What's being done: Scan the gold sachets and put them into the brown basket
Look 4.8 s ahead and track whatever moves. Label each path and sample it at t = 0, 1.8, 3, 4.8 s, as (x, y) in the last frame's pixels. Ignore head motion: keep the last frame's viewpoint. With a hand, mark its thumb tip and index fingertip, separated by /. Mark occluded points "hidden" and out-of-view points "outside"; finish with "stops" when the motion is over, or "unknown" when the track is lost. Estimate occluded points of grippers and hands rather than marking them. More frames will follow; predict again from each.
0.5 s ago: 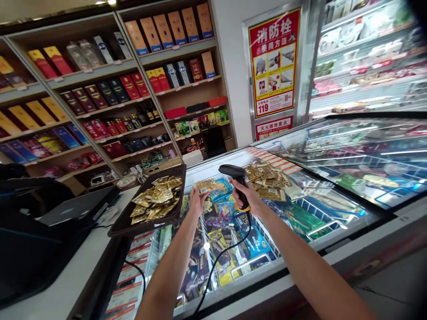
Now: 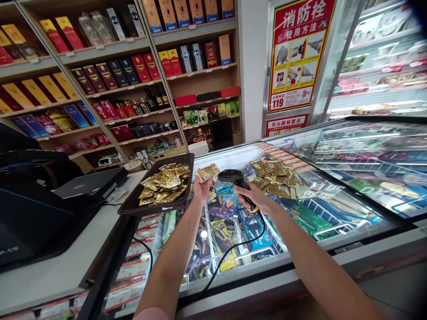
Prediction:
black and yellow barcode scanner: (237, 184) (256, 169) (243, 178) (249, 174)
right hand: (234, 189)/(239, 192) (254, 166)/(250, 176) (240, 186)/(245, 188) (249, 176)/(248, 186)

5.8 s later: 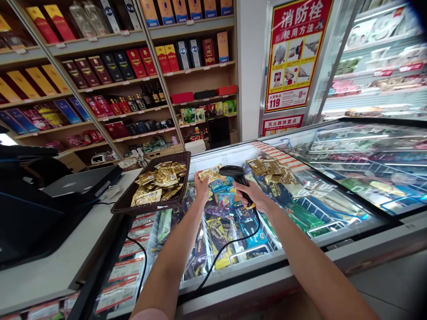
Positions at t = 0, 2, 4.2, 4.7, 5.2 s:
black and yellow barcode scanner: (238, 180) (250, 170) (246, 175) (253, 167) (249, 168)
right hand: (233, 184)/(240, 190) (245, 170)/(245, 177) (239, 178)/(241, 182) (247, 167)/(247, 175) (244, 169)/(243, 174)

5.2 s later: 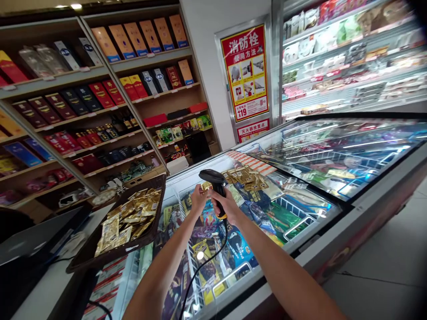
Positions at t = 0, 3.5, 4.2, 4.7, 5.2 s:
black and yellow barcode scanner: (217, 188) (222, 186) (222, 188) (216, 192) (210, 198)
gold sachet: hidden hidden (204, 189) (193, 191) (188, 189)
left hand: (200, 187)/(200, 184) (207, 176)/(206, 175) (202, 191)/(197, 189) (186, 193)/(185, 192) (181, 193)/(178, 191)
right hand: (210, 190)/(213, 194) (216, 189)/(218, 194) (215, 191)/(216, 193) (209, 198)/(211, 197) (205, 209)/(210, 207)

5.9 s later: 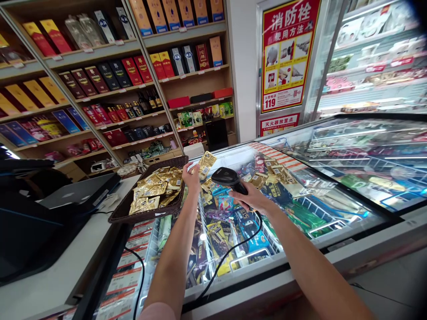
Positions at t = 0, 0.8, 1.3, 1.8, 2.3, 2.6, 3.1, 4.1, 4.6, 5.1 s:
black and yellow barcode scanner: (231, 181) (231, 181) (238, 178) (240, 178) (233, 179) (230, 183) (229, 185) (239, 179) (244, 176) (244, 177)
gold sachet: hidden hidden (209, 184) (214, 182) (202, 177) (202, 174) (203, 174) hidden hidden hidden
left hand: (198, 165)/(193, 165) (194, 164)/(190, 163) (176, 155)/(174, 154) (211, 180)/(204, 184) (198, 177)/(199, 182) (197, 176)/(198, 179) (197, 177)/(198, 178) (189, 157)/(183, 155) (224, 171)/(218, 174) unknown
right hand: (229, 195)/(232, 193) (228, 194)/(230, 192) (232, 186)/(234, 186) (234, 184)/(237, 185) (229, 189)/(234, 189) (228, 194)/(232, 194) (226, 197)/(230, 196) (235, 184)/(238, 188) (238, 178)/(242, 186) (238, 180)/(241, 185)

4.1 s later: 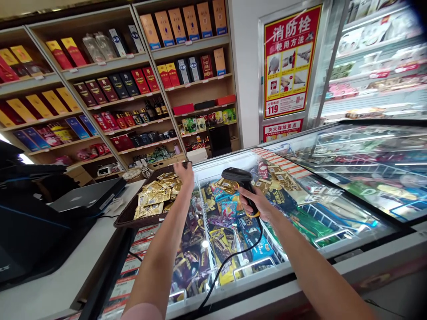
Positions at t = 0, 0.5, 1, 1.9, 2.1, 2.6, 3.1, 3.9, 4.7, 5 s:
black and yellow barcode scanner: (243, 185) (247, 182) (247, 183) (232, 195) (232, 195) (237, 191) (242, 187) (244, 186) (234, 194) (233, 194)
gold sachet: hidden (229, 183) (221, 183) (206, 183) (206, 183) (206, 182) hidden hidden hidden hidden
gold sachet: hidden hidden hidden hidden hidden (228, 197) (228, 197) (218, 185) (210, 182) (210, 182)
left hand: (193, 162)/(188, 160) (228, 177)/(222, 180) unknown
right hand: (239, 190)/(242, 194) (242, 184)/(245, 192) (242, 186)/(244, 191) (230, 205)/(234, 206) (230, 206)/(233, 206) (233, 198)/(238, 201) (238, 191)/(241, 196) (240, 190)/(241, 193) (233, 205)/(238, 205) (233, 207)/(239, 205)

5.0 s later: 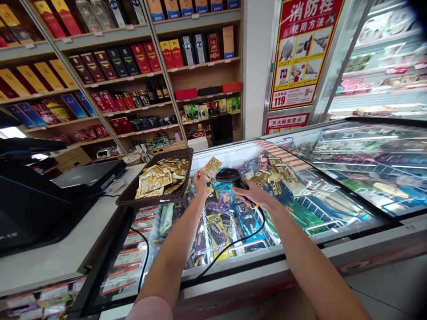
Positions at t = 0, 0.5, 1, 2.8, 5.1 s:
black and yellow barcode scanner: (233, 180) (232, 178) (249, 173) (240, 177) (281, 163)
gold sachet: (211, 167) (209, 167) (173, 155) hidden hidden
left hand: (203, 168)/(205, 172) (203, 168)/(205, 173) (170, 153)/(170, 154) unknown
right hand: (232, 193)/(237, 192) (232, 188)/(237, 189) (247, 173)/(250, 186) (237, 179)/(239, 185) (277, 160)/(270, 165)

